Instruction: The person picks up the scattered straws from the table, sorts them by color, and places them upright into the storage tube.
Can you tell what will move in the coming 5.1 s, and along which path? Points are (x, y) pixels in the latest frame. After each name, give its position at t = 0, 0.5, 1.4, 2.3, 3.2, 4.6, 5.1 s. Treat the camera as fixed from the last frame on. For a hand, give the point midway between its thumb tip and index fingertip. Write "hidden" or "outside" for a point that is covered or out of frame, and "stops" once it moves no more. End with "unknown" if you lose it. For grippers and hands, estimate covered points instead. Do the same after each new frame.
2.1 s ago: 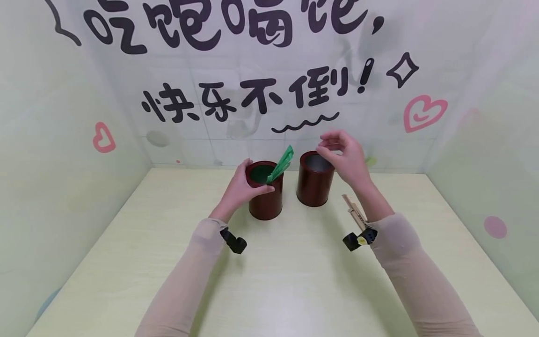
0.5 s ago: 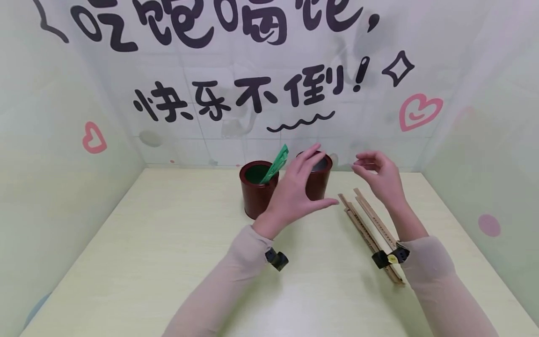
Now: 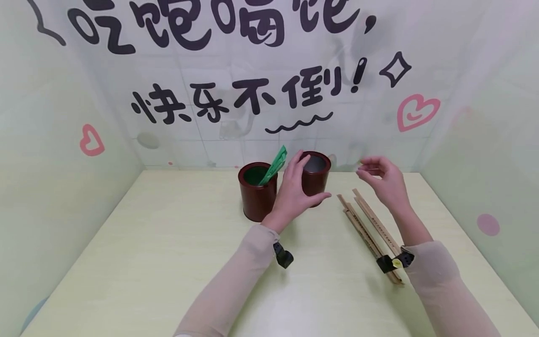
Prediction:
dark red tube with grey interior: (314, 178) (312, 179) (312, 183) (312, 194) stops
brown paper-wrapped straw: (376, 222) (376, 222) (376, 222) (376, 222) (377, 225) (380, 193) (386, 166)
left hand: (312, 174) (302, 165) (301, 172) (301, 183) stops
right hand: (351, 166) (360, 171) (377, 187) (383, 225) (383, 236) (377, 211) (371, 187)

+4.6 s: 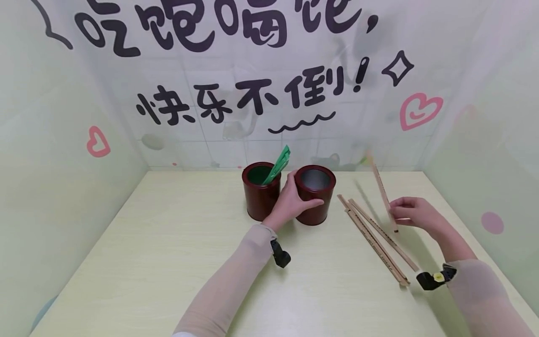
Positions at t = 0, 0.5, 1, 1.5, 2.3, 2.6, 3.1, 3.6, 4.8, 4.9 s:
brown paper-wrapped straw: (383, 192) (389, 165) (369, 143) (347, 151) (359, 155) (342, 167) (321, 164) stops
right hand: (381, 210) (374, 186) (349, 162) (325, 159) (333, 156) (327, 163) (349, 176) (375, 204) (383, 237) (384, 237)

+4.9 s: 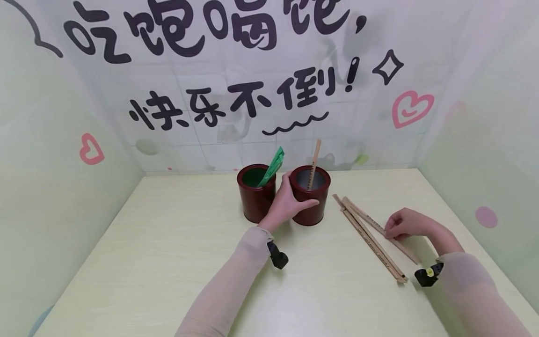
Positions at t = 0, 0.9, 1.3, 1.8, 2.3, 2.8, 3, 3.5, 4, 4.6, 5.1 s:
brown paper-wrapped straw: (382, 230) (374, 188) (363, 162) (355, 143) (349, 147) (329, 176) stops
right hand: (379, 235) (367, 203) (351, 180) (336, 161) (329, 162) (329, 169) (335, 171) (352, 184) (357, 206) (361, 237) (362, 233)

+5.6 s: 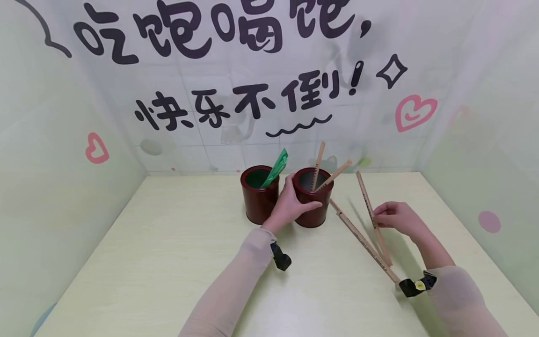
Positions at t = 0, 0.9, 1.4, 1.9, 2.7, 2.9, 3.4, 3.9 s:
brown paper-wrapped straw: (374, 219) (381, 180) (371, 155) (348, 156) (336, 177) stops
right hand: (365, 217) (371, 187) (356, 167) (331, 168) (337, 187) (344, 192) (351, 203) (351, 219)

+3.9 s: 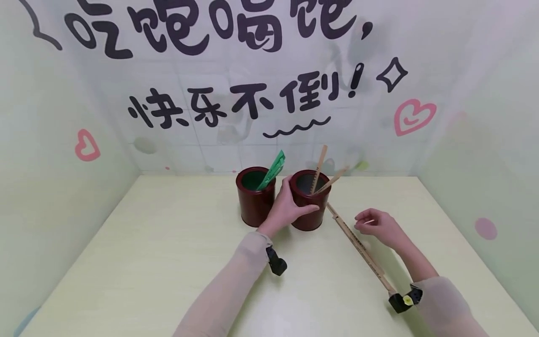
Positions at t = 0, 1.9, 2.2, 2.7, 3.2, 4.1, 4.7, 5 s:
brown paper-wrapped straw: (364, 255) (363, 216) (366, 204) (371, 184) (370, 168) (330, 186) stops
right hand: (348, 223) (352, 210) (356, 200) (364, 183) (362, 168) (344, 182) (339, 202) (335, 219)

